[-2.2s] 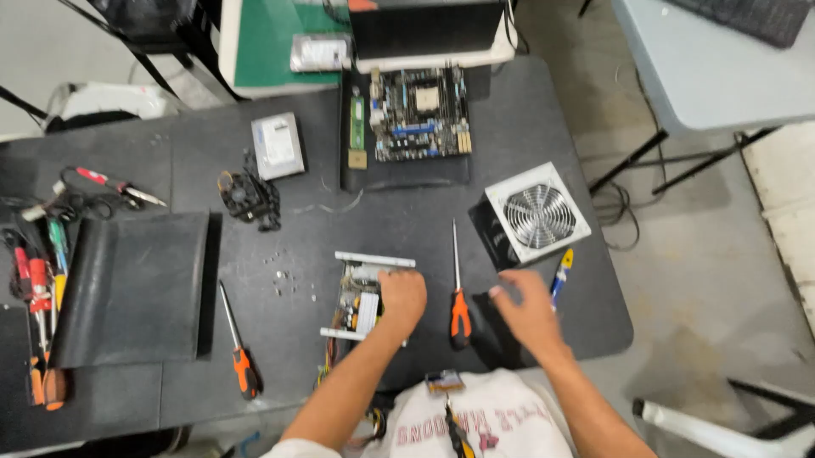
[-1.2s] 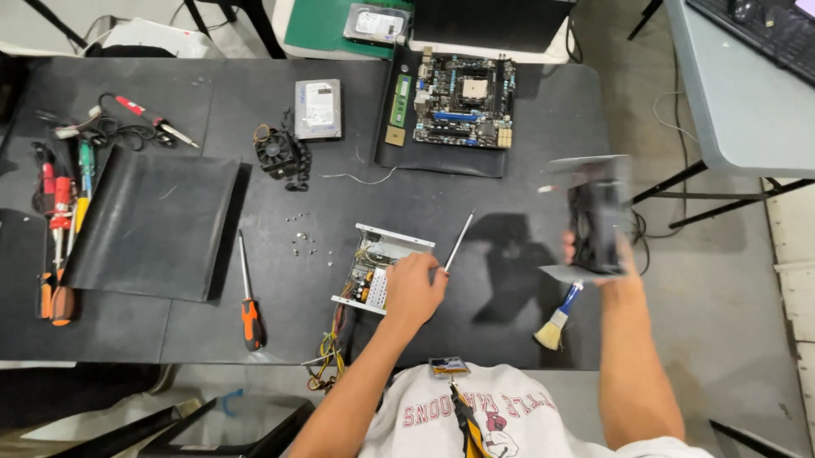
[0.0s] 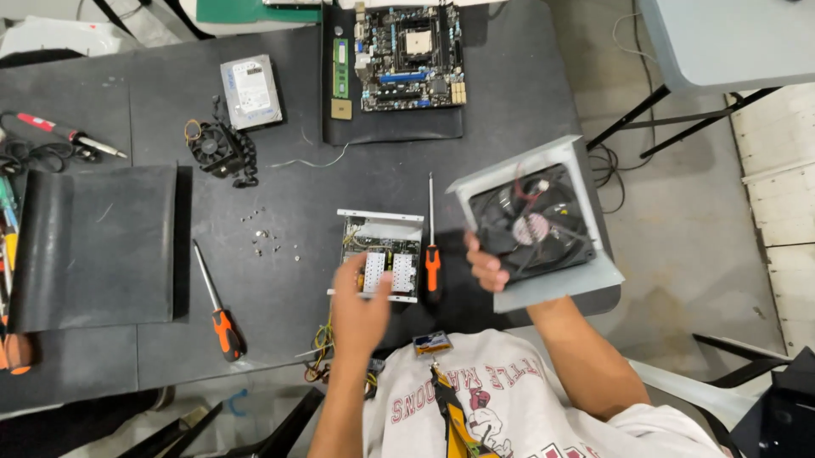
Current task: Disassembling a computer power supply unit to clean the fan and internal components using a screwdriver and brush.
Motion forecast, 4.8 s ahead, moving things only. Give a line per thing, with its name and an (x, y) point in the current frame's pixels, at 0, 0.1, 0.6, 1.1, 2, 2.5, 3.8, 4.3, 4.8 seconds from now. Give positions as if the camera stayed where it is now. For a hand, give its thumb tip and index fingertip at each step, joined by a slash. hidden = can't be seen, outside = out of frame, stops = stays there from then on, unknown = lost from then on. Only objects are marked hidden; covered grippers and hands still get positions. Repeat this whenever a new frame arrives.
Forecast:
metal power supply cover with fan: (534, 225) (503, 249) (458, 277) (431, 269) (451, 270) (440, 273) (435, 270) (426, 259) (490, 255)
blue and yellow paintbrush: (540, 266) (540, 266) (540, 266) (555, 252) (441, 293) (477, 262) (448, 330) (495, 314) (556, 248)
left hand: (389, 274)/(366, 255) (444, 285)/(408, 245) (440, 266)/(410, 240) (401, 252)/(379, 230) (440, 269)/(411, 237) (414, 255)/(397, 242) (396, 248)/(391, 231) (388, 238)/(369, 228) (447, 229)/(442, 223)
right hand: (490, 237)/(463, 234) (470, 249)/(447, 246) (498, 251)/(488, 252) (558, 244)/(561, 249) (458, 273)/(452, 261) (501, 234)/(494, 226) (450, 291)/(441, 298) (482, 287)/(484, 295) (535, 233)/(527, 222)

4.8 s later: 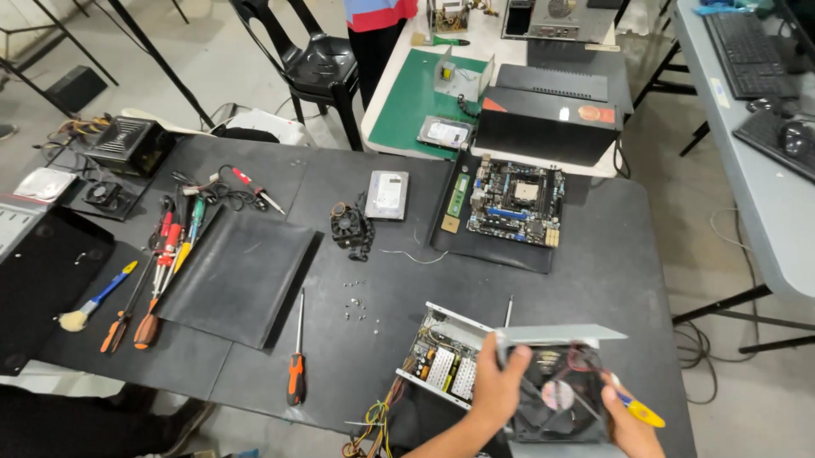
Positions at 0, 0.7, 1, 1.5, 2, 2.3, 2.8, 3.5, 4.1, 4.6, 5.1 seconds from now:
metal power supply cover with fan: (556, 392) (605, 332) (591, 334) stops
blue and yellow paintbrush: (630, 403) (643, 332) (614, 314) (544, 307) (549, 344) stops
long orange and black screwdriver: (508, 313) (508, 313) (508, 313) (508, 313) (498, 357) (510, 383) (522, 363) (500, 370) (502, 341) (534, 334) (503, 351)
coiled black SATA cable: (364, 238) (364, 238) (364, 238) (383, 251) (428, 288) (468, 312) (480, 317) (474, 368) (503, 317) (561, 306) (554, 336)
silver hard drive: (387, 195) (387, 195) (387, 195) (393, 201) (395, 212) stops
thin white wire: (415, 260) (415, 260) (415, 260) (432, 259) (443, 265) (433, 285) stops
left hand: (524, 349)/(520, 343) (379, 261)/(367, 252) (364, 262)/(368, 262) (358, 240)/(362, 233) (403, 319)/(402, 310) (417, 328)/(423, 326) (458, 332)/(466, 342) (493, 368)/(491, 402) (507, 369)/(492, 377) (523, 380)/(504, 391) (504, 356)/(507, 357)
right hand: (607, 386)/(600, 373) (644, 335)/(650, 333) (615, 350)/(627, 338) (565, 341)/(579, 307) (481, 380)/(505, 367) (508, 387)/(504, 380) (522, 360)/(499, 352) (503, 372)/(489, 349) (512, 338)/(518, 329) (528, 323)/(533, 317) (505, 353)/(508, 336)

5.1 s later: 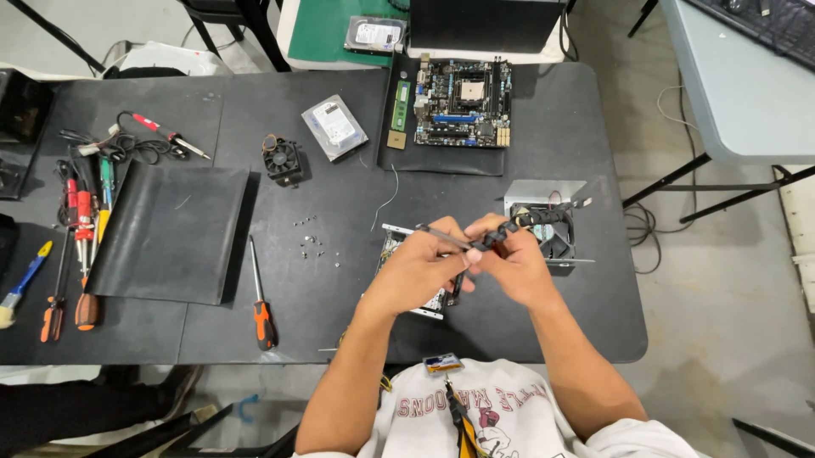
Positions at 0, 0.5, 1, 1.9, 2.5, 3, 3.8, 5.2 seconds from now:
long orange and black screwdriver: (461, 243) (480, 230) (476, 228) (471, 240) (499, 196) (456, 227) (470, 209) (480, 199)
coiled black SATA cable: (516, 225) (544, 230) (526, 218) (522, 218) (538, 194) (513, 219) (507, 219) (501, 215)
left hand: (468, 254)/(471, 255) (479, 262)/(484, 249) (491, 263)/(488, 264) (489, 267)/(496, 277) (508, 286)/(498, 293) (470, 253)/(477, 254) (479, 245)/(477, 247) (487, 251)/(491, 233)
right hand: (470, 253)/(471, 236) (484, 238)/(497, 228) (474, 238)/(489, 228) (475, 248)/(483, 235) (497, 203)/(520, 202) (470, 239)/(482, 224) (473, 223)/(490, 219) (481, 210)/(504, 203)

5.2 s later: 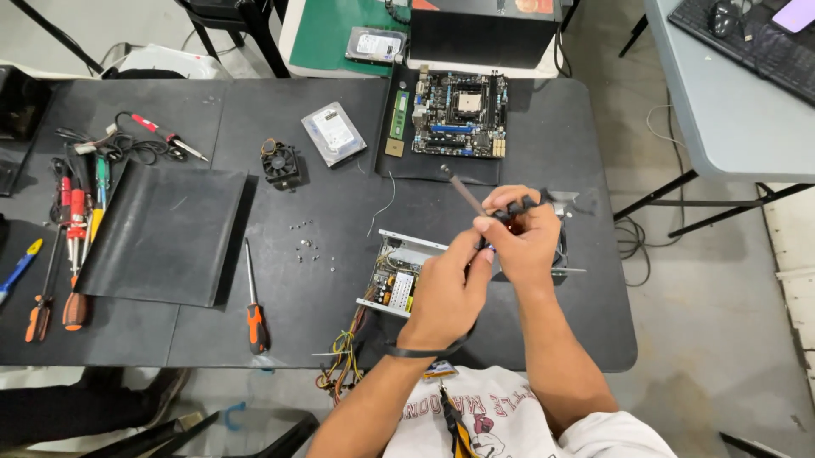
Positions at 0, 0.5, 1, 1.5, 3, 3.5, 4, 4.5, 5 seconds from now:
long orange and black screwdriver: (476, 206) (510, 188) (531, 166) (543, 143) (508, 197) (547, 187) (598, 200) (527, 236) (501, 255)
coiled black SATA cable: (497, 223) (508, 230) (519, 238) (528, 238) (478, 283) (529, 258) (500, 250) (465, 219) (471, 275)
left hand: (482, 257)/(487, 240) (506, 278)/(506, 256) (508, 297)/(511, 273) (514, 302)/(515, 277) (498, 264)/(490, 277) (528, 278)/(516, 292) (496, 269)/(505, 214) (465, 224)/(482, 227) (485, 272)/(493, 272)
right hand: (476, 217)/(500, 211) (506, 186)/(540, 181) (527, 171)/(554, 166) (539, 147)/(569, 150) (500, 192)/(516, 190) (542, 189)/(577, 179) (554, 205)/(568, 205) (531, 231)/(513, 243) (496, 263)/(492, 256)

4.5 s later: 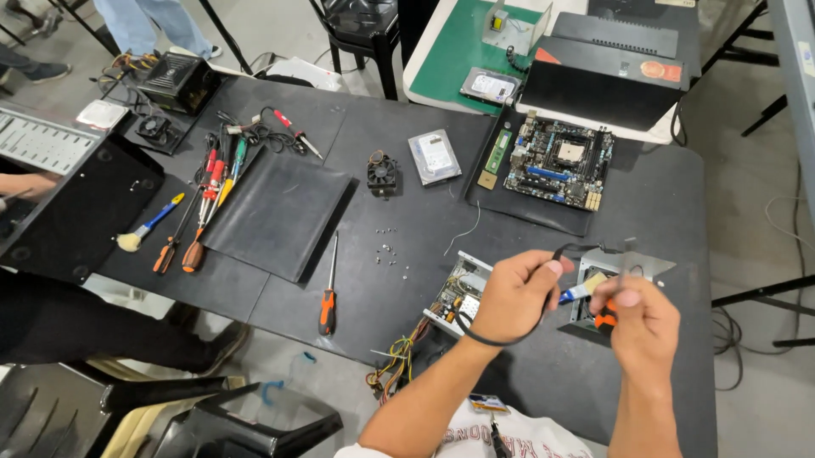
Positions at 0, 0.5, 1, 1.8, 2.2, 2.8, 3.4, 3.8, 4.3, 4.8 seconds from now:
long orange and black screwdriver: (618, 293) (585, 304) (610, 285) (580, 271) (572, 270) (601, 267) (589, 343) (595, 300) (582, 310) (628, 297)
coiled black SATA cable: (555, 261) (550, 316) (561, 332) (542, 312) (536, 312) (551, 312) (528, 270) (539, 275) (541, 282) (534, 301)
left hand: (556, 265)/(572, 272) (566, 316)/(573, 319) (584, 330)/(570, 343) (565, 299)/(575, 295) (560, 303)/(569, 296) (565, 303)/(572, 292) (522, 276)/(531, 276) (530, 281)/(543, 278) (535, 285)/(545, 278) (539, 303)/(548, 294)
right hand: (625, 287)/(599, 296) (578, 311)/(575, 303) (603, 285)/(611, 286) (573, 285)/(585, 279) (573, 278)/(588, 275) (601, 261)/(598, 293) (574, 319)/(586, 333) (574, 275)/(587, 268) (581, 276)/(586, 276) (585, 309)/(590, 327)

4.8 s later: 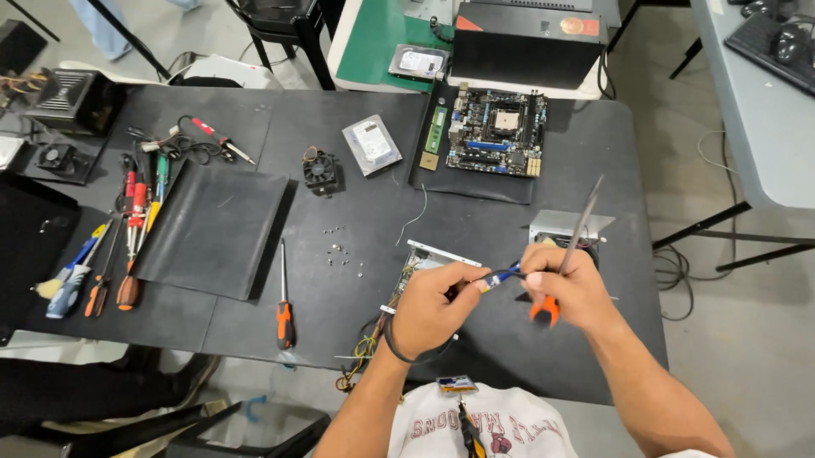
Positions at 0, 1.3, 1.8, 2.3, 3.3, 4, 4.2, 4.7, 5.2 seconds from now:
long orange and black screwdriver: (565, 261) (605, 234) (705, 212) (761, 227) (626, 279) (722, 250) (718, 248) (598, 250) (598, 234)
coiled black SATA cable: (478, 280) (497, 286) (530, 267) (552, 250) (455, 215) (502, 234) (495, 237) (517, 262) (497, 245)
left hand: (482, 282)/(490, 272) (467, 332)/(472, 331) (451, 326)/(443, 344) (409, 296)/(403, 318) (361, 254)/(355, 247) (371, 244)/(378, 241) (363, 256)/(376, 249) (411, 231)/(408, 192) (467, 261)/(474, 265)
right hand: (527, 280)/(534, 296) (561, 238)/(565, 240) (658, 201)/(658, 208) (740, 178)/(745, 190) (602, 277)/(601, 291) (691, 233)/(675, 249) (685, 229)/(668, 240) (553, 255)/(548, 255) (560, 225)/(549, 216)

